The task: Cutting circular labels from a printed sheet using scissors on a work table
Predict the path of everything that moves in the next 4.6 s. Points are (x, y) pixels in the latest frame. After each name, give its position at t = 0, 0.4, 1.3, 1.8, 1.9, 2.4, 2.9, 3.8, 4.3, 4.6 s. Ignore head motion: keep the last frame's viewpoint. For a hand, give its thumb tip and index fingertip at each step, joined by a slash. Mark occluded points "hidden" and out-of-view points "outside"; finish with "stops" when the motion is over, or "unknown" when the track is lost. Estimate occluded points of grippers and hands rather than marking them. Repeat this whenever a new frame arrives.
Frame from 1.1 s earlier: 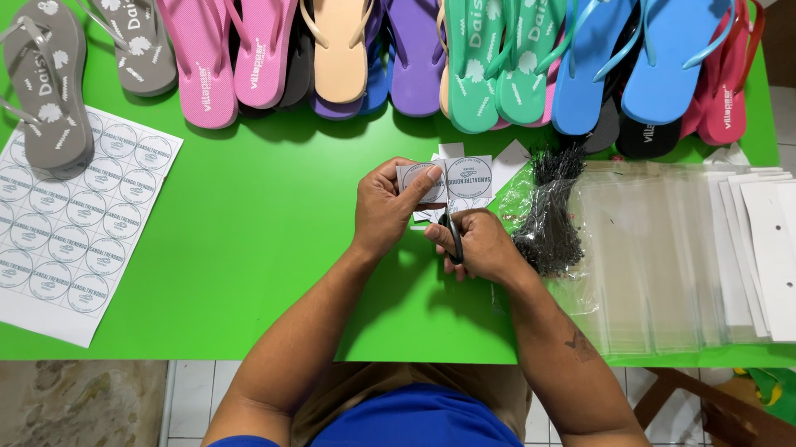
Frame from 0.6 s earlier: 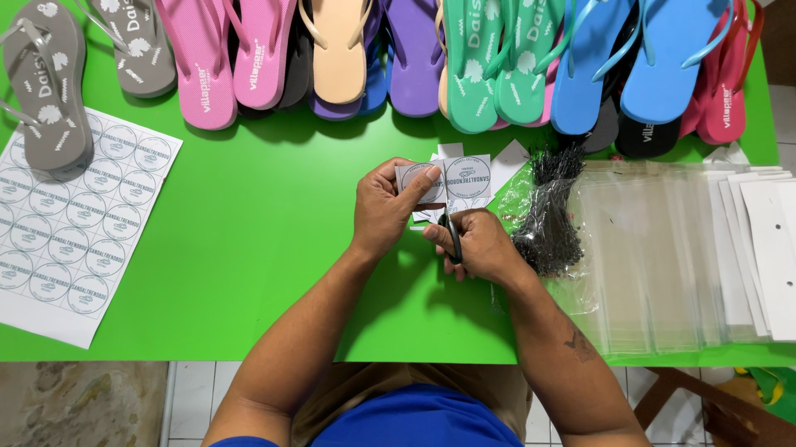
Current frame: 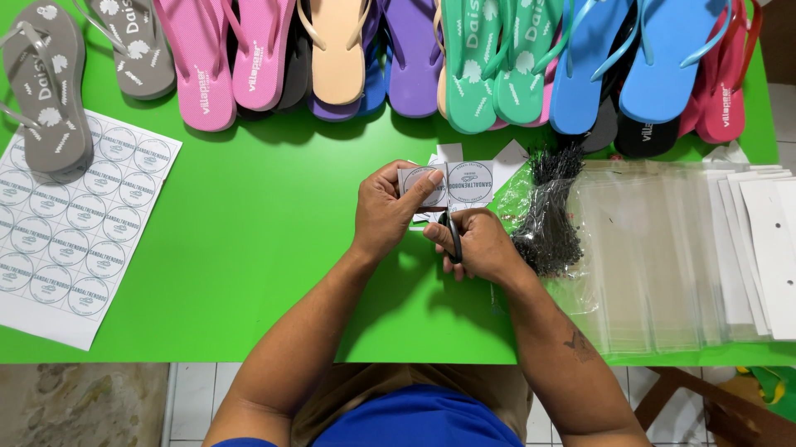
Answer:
black-handled scissors: (450, 226) (451, 221) (502, 195) (502, 193) (501, 193) (506, 193) (455, 219) (449, 223) stops
paper label with round logo: (423, 185) (422, 185) (430, 186) (452, 180) (451, 181) (452, 187) (415, 157) (428, 171) stops
left hand: (440, 175)/(435, 181) (440, 174)/(435, 181) (445, 197)/(437, 195) (452, 190)/(447, 186) (453, 193)/(445, 194) (461, 198)/(449, 201) (422, 162)/(415, 170) (435, 177)/(423, 184) stops
right hand: (421, 224)/(439, 252) (420, 223)/(440, 251) (447, 202)/(479, 166) (458, 192)/(492, 167) (459, 192)/(491, 167) (468, 186)/(498, 162) (446, 222)/(438, 244) (432, 226)/(438, 251) stops

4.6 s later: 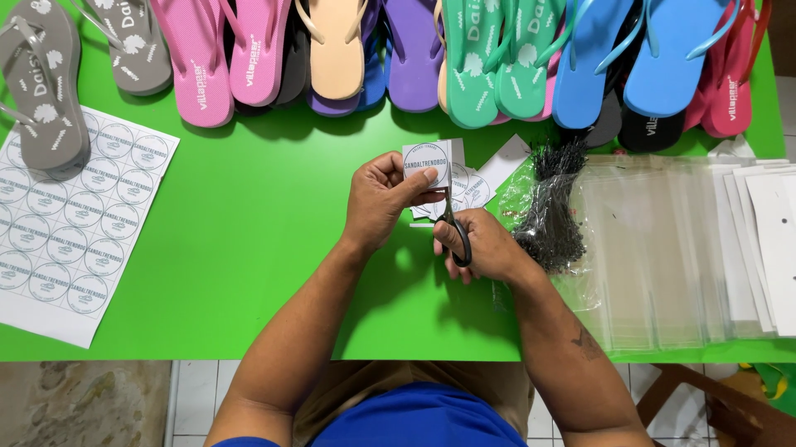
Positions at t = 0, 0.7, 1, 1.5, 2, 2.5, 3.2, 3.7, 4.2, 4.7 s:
paper label with round logo: (427, 165) (423, 164) (420, 165) (419, 171) (418, 170) (423, 174) (420, 176) (423, 182) stops

